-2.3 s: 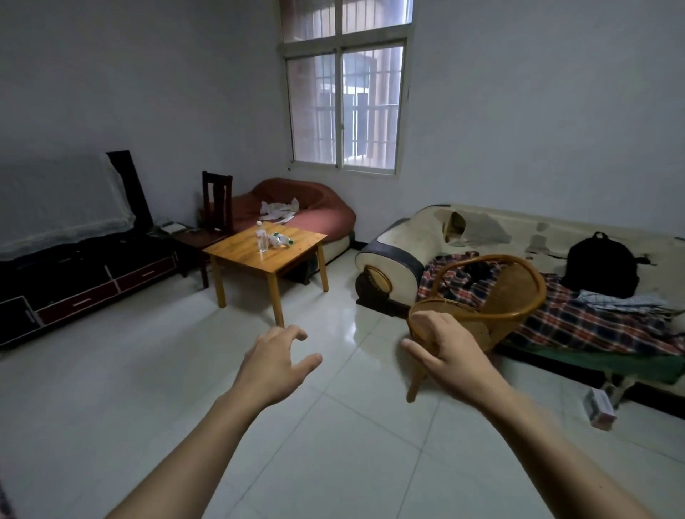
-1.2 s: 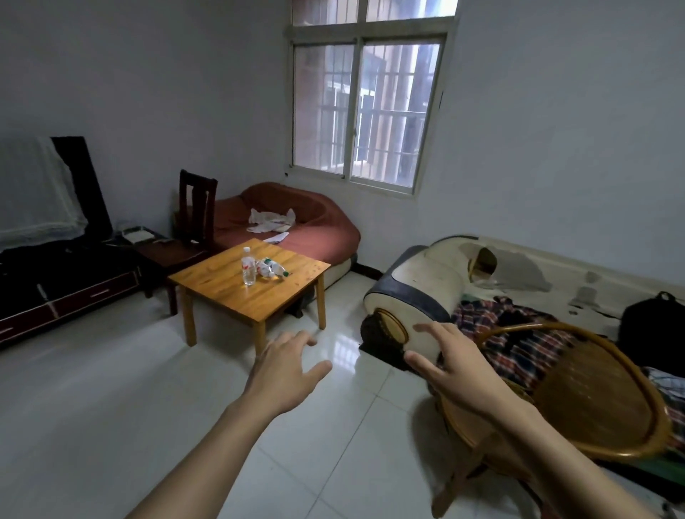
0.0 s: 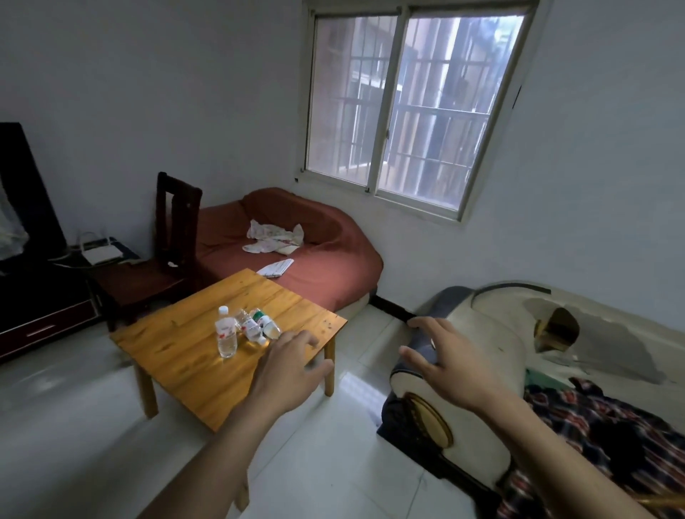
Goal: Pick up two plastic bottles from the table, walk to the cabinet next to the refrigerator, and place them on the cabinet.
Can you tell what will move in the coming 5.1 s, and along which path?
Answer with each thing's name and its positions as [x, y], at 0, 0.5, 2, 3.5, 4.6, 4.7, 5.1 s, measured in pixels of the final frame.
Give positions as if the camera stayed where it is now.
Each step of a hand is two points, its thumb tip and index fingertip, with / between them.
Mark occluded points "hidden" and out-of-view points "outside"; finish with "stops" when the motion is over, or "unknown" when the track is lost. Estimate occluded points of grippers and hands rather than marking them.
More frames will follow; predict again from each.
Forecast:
clear bottle with white cap and red-white label: [250, 327] [250, 327] [250, 327] [249, 327] [248, 306] [247, 307] [250, 312]
left hand: [331, 358]/[320, 340] [323, 299]/[315, 290] [279, 256]/[271, 256] [271, 340]/[264, 336] [256, 304]/[239, 298] [257, 304]/[240, 298] [261, 309]/[246, 302]
right hand: [399, 345]/[407, 317] [362, 281]/[367, 266] [294, 243]/[290, 240] [281, 336]/[272, 330] [280, 332]/[273, 325] [280, 332]/[273, 326] [283, 336]/[277, 331]

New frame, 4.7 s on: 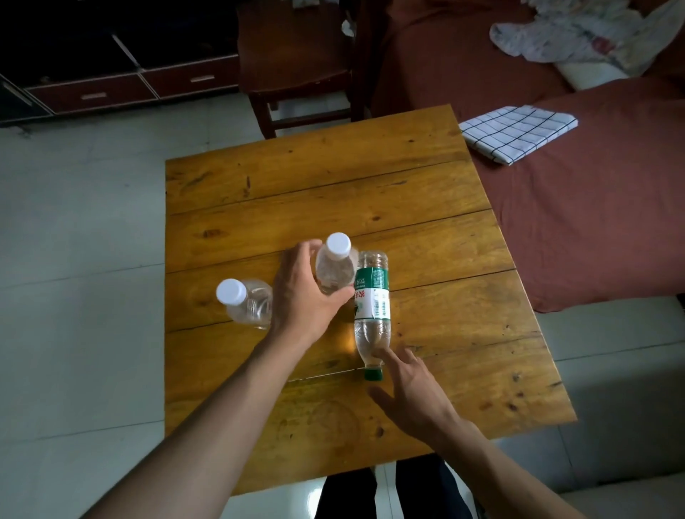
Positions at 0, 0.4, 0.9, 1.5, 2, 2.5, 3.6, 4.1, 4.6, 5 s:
clear bottle with white cap and red-white label: [336, 269] [329, 293] [328, 305] [328, 304] [327, 303] [327, 298] [340, 297] [340, 283] hidden hidden
clear bottle with green cap and green-white label: [371, 306] [371, 306] [369, 305] [382, 287] [386, 289] [380, 277] [405, 304] [413, 294] [507, 111] hidden
left hand: [353, 287]/[322, 245] [353, 305]/[325, 269] [349, 318]/[320, 276] [351, 321]/[319, 276] [347, 315]/[318, 274] [350, 318]/[312, 274] [358, 317]/[321, 288] [364, 305]/[323, 276] [415, 78]/outside unknown
right hand: [367, 385]/[371, 343] [371, 393]/[375, 353] [356, 368]/[376, 366] [406, 339]/[422, 326] [394, 299]/[412, 275] [370, 290]/[400, 250] [387, 320]/[414, 280] [394, 309]/[421, 273] [554, 50]/outside unknown

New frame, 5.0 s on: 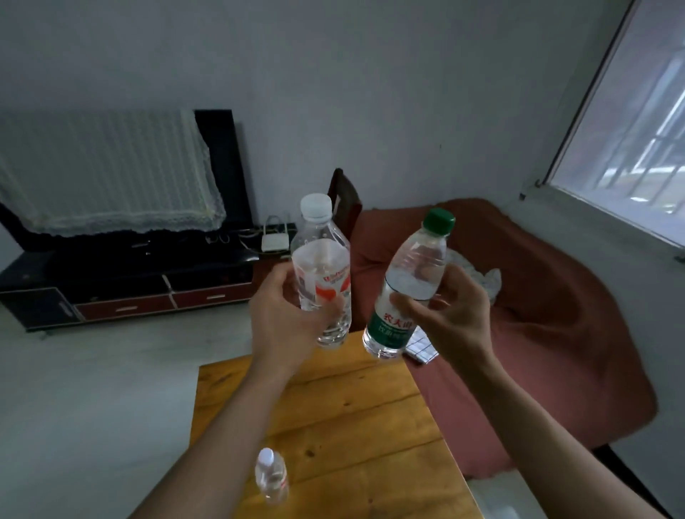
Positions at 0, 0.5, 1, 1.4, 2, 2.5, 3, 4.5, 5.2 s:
clear bottle with white cap and red-white label: [322, 276] [287, 281] [286, 319] outside hidden hidden hidden hidden hidden
clear bottle with green cap and green-white label: [407, 290] [382, 278] [381, 291] [260, 400] hidden hidden hidden hidden hidden
left hand: [344, 300]/[316, 270] [313, 304]/[280, 275] [315, 334]/[272, 310] outside unknown
right hand: [394, 300]/[414, 274] [370, 285]/[390, 256] [375, 303]/[376, 270] [252, 441]/[248, 341] unknown

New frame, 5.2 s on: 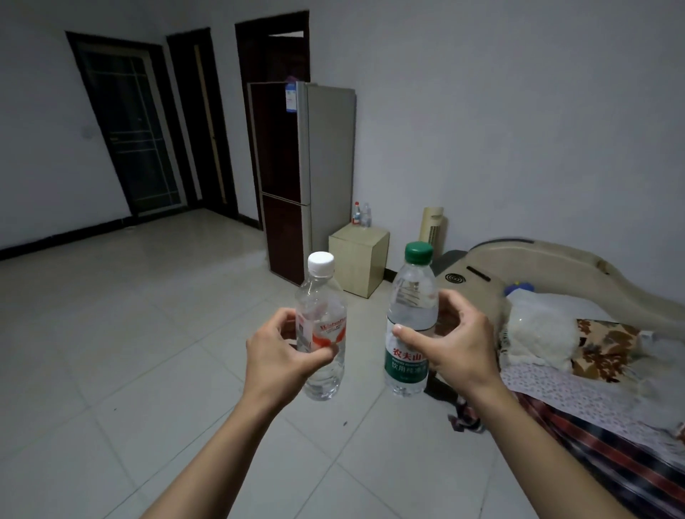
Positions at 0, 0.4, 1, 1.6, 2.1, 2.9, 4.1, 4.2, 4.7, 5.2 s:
clear bottle with white cap and red-white label: [321, 329] [329, 260] [342, 205] [356, 186] [348, 176] [359, 169] [365, 166] [366, 167] [367, 185] [364, 204]
clear bottle with green cap and green-white label: [411, 321] [394, 245] [380, 197] [393, 180] [379, 168] [383, 162] [384, 163] [384, 164] [384, 180] [379, 201]
left hand: [337, 351]/[316, 323] [339, 275]/[326, 259] [347, 215]/[339, 202] [361, 194]/[355, 183] [352, 181]/[346, 174] [361, 174]/[357, 168] [369, 168]/[364, 166] [369, 169]/[365, 167] [372, 188]/[366, 183] [370, 207]/[362, 203]
right hand: [395, 329]/[417, 292] [385, 250]/[398, 231] [373, 203]/[385, 189] [387, 183]/[397, 175] [375, 172]/[383, 164] [379, 163]/[386, 160] [381, 165]/[386, 162] [382, 166]/[386, 164] [381, 183]/[384, 180] [377, 203]/[380, 201]

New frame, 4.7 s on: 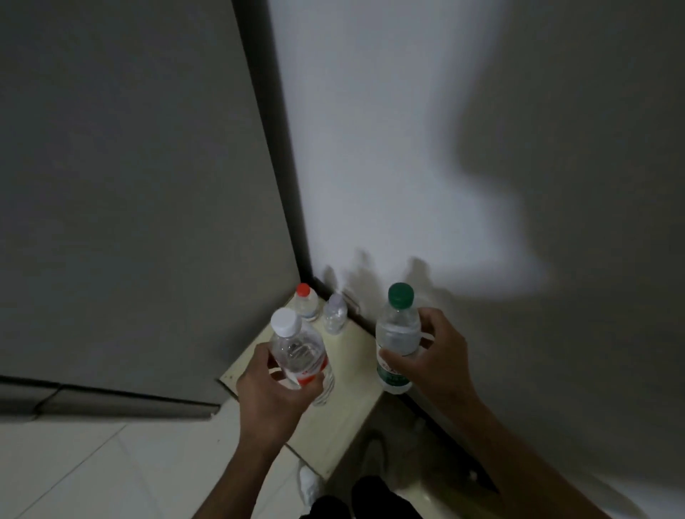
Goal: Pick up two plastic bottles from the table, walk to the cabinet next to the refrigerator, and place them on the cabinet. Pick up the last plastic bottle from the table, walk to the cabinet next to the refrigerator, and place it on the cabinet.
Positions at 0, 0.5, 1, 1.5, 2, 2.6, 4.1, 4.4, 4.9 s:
clear bottle with white cap and red-white label: [302, 358] [308, 362] [313, 353] [321, 344] [321, 342] [321, 342] hidden hidden hidden
clear bottle with green cap and green-white label: [398, 342] [373, 349] [362, 345] [361, 339] [362, 343] [362, 343] hidden hidden hidden
left hand: [322, 382]/[296, 351] [327, 378]/[299, 354] [327, 367]/[304, 343] [331, 353]/[313, 335] [335, 339]/[312, 312] [300, 246]/[282, 227] outside unknown
right hand: [379, 352]/[403, 321] [362, 360]/[377, 335] [352, 358]/[367, 334] [352, 352]/[365, 331] [347, 322]/[358, 300] [341, 234]/[351, 204] outside unknown

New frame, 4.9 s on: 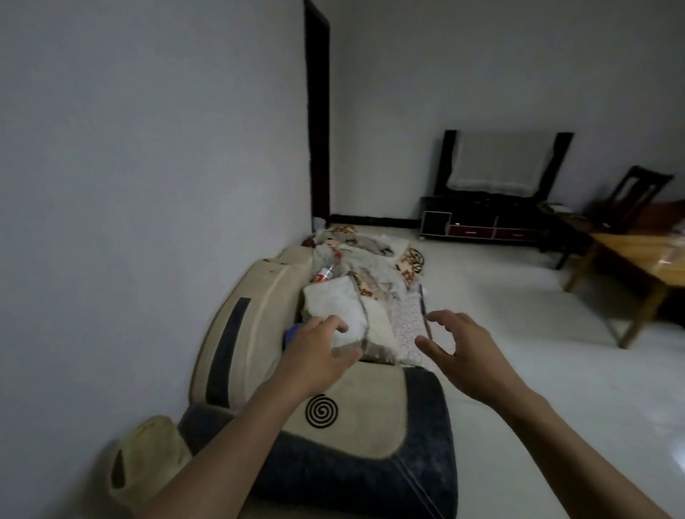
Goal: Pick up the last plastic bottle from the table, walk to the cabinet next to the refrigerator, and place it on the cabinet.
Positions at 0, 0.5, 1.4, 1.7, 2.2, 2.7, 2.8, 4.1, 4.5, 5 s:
left hand: [362, 349]/[348, 329] [488, 389]/[477, 359] outside outside outside outside outside outside outside outside
right hand: [417, 338]/[425, 316] [604, 449]/[627, 420] outside outside outside outside outside outside outside outside

